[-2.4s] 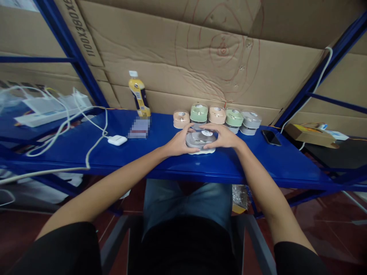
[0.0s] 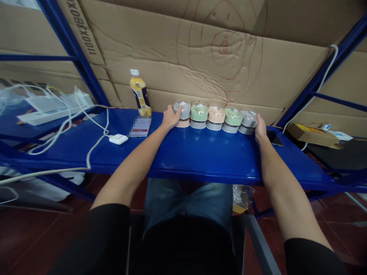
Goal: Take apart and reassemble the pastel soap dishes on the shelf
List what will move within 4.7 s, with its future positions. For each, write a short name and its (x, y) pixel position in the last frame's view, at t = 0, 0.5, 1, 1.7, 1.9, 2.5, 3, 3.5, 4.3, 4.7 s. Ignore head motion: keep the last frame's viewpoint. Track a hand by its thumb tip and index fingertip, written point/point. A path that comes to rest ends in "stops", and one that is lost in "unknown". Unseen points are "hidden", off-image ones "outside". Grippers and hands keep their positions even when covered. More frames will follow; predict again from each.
gray soap dish: (182, 110) (166, 108) stops
peach soap dish: (183, 123) (166, 121) stops
green soap dish: (199, 112) (182, 111) stops
gray soap dish: (198, 125) (182, 123) stops
peach soap dish: (216, 114) (200, 113) stops
gray soap dish: (214, 126) (199, 124) stops
green soap dish: (233, 116) (217, 115) stops
gray soap dish: (231, 128) (215, 127) stops
gray soap dish: (248, 118) (235, 116) (237, 114) (203, 138) (202, 140) (202, 137) (184, 131) (200, 136) (202, 140) (203, 140)
gray soap dish: (246, 130) (232, 127) (231, 123) stops
clear soap dish lid: hidden hidden hidden (203, 136) (202, 138) (226, 129) (223, 137) (212, 130) (203, 137) (203, 138)
left hand: (181, 108)/(176, 108) (165, 105)/(159, 105) (172, 105)/(162, 96) (198, 149)/(199, 125) (200, 153)/(202, 127) (197, 144)/(200, 140) (184, 138)/(179, 135) (200, 148)/(199, 126) (201, 153)/(202, 125) (200, 152)/(201, 130)
right hand: (258, 113)/(252, 115) (232, 118)/(240, 115) (230, 120)/(245, 111) (210, 150)/(204, 129) (201, 152)/(199, 130) (219, 136)/(221, 127) (220, 146)/(220, 133) (210, 142)/(206, 123) (198, 149)/(194, 131) (229, 117)/(231, 118)

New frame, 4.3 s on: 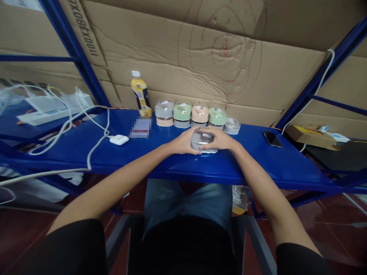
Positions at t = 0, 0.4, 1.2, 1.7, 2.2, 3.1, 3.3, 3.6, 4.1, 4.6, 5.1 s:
gray soap dish: (202, 141) (203, 141) (232, 143) (237, 127) stops
gray soap dish: (232, 126) (230, 125) (245, 130) (258, 131) (244, 119) (201, 142) (199, 138) (186, 130) (188, 130) (197, 138) (199, 141)
clear soap dish lid: hidden hidden hidden hidden hidden (221, 134) (223, 134) (221, 137) (222, 134) (203, 135) (201, 139)
left hand: (201, 153)/(203, 126) (200, 153)/(201, 131) (235, 156)/(229, 133) (241, 133)/(238, 122) (232, 126)/(232, 119) (198, 150)/(199, 144) (196, 144)/(195, 141) (185, 136)/(182, 134) (186, 137)/(184, 130) (198, 153)/(195, 125) (197, 155)/(196, 125)
right hand: (199, 150)/(194, 132) (229, 119)/(231, 119) (240, 131)/(255, 125) (249, 131)/(268, 127) (241, 124)/(246, 113) (218, 142)/(219, 131) (220, 142)/(221, 131) (222, 147)/(221, 133) (220, 143)/(223, 128) (203, 148)/(201, 123) (200, 150)/(195, 132)

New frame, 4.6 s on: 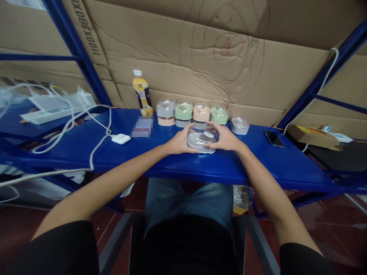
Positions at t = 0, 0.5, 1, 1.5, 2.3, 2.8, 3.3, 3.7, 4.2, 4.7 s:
green soap dish: (219, 115) (219, 115) (219, 115) (219, 115) (219, 115) (218, 114) (213, 116) (198, 141) (197, 141) (184, 130)
gray soap dish: (198, 137) (201, 141) (200, 142) (203, 142) (240, 118) (243, 118) stops
clear soap dish lid: hidden hidden hidden hidden hidden hidden hidden (199, 138) (218, 128) (216, 136)
left hand: (200, 153)/(196, 124) (199, 155)/(197, 124) (198, 154)/(197, 127) (195, 155)/(195, 130) (189, 154)/(191, 145) (188, 144)/(190, 137) (191, 147)/(190, 126) (198, 154)/(197, 130) (194, 150)/(196, 142) (185, 136)/(180, 134)
right hand: (204, 147)/(203, 123) (202, 150)/(197, 132) (202, 156)/(197, 132) (207, 156)/(202, 132) (235, 120)/(253, 116) (210, 118)/(222, 111) (216, 127)/(218, 112) (199, 155)/(196, 132) (212, 133)/(214, 126) (214, 142)/(216, 130)

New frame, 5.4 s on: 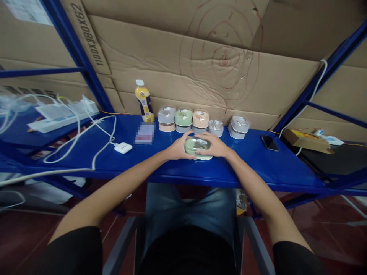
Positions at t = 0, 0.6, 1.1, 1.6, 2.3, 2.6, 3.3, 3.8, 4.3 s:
green soap dish: (197, 146) (198, 149) (197, 149) (197, 149) (229, 149) (233, 146) (243, 146) (243, 146) (234, 145)
gray soap dish: (216, 128) (216, 128) (216, 128) (216, 128) (216, 128) (216, 128) (215, 125) (203, 138) (194, 148)
left hand: (196, 159)/(194, 131) (196, 161)/(198, 131) (196, 161)/(196, 131) (196, 161)/(197, 134) (193, 150)/(194, 142) (193, 150)/(193, 144) (193, 150)/(193, 144) (193, 153)/(193, 131) (191, 158)/(191, 137)
right hand: (196, 154)/(192, 137) (196, 155)/(190, 137) (195, 157)/(189, 138) (196, 159)/(191, 139) (225, 156)/(233, 142) (226, 146)/(240, 136) (209, 127)/(220, 121) (204, 148)/(210, 133) (228, 149)/(237, 137)

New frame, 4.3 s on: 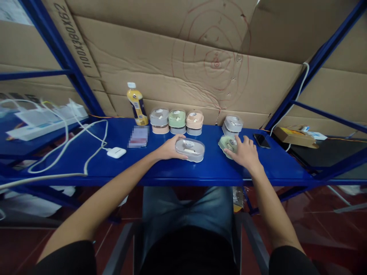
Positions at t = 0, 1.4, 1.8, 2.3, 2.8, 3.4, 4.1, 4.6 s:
green soap dish: (228, 144) (225, 130) stops
gray soap dish: (190, 149) (191, 147) (191, 148) (191, 144) (180, 135) (191, 146) (189, 148) (209, 142)
clear soap dish lid: hidden (190, 145) (207, 135) (210, 136) (212, 135) (192, 143) (189, 145) hidden
left hand: (188, 159)/(186, 138) (191, 159)/(187, 136) (190, 156)/(189, 141) (188, 151)/(188, 146) (180, 140)/(177, 137) (191, 158)/(187, 132) (186, 159)/(186, 137) (185, 149)/(184, 142)
right hand: (223, 149)/(232, 137) (190, 150)/(190, 136) (203, 142)/(203, 132) (209, 139)/(211, 135) (211, 139)/(212, 132) (190, 153)/(188, 137) (186, 154)/(186, 138) (206, 150)/(214, 138)

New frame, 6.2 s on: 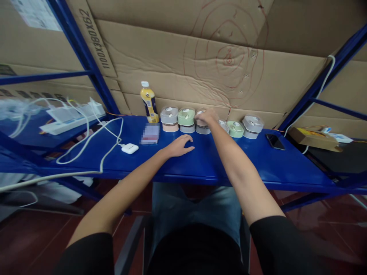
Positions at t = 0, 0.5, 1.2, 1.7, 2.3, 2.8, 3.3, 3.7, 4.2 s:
peach soap dish: hidden hidden (203, 145) (199, 142) (200, 143) (200, 140) (192, 135) (199, 142) (200, 144)
clear soap dish lid: hidden hidden (205, 142) (206, 138) (217, 132) (220, 130) (222, 133) (214, 136) (201, 141)
left hand: (194, 148)/(193, 144) (194, 148)/(193, 144) (200, 159)/(199, 132) (199, 155)/(195, 131) (199, 153)/(197, 135) (199, 149)/(199, 144) (192, 140)/(188, 138) (199, 151)/(195, 130) (201, 155)/(195, 131)

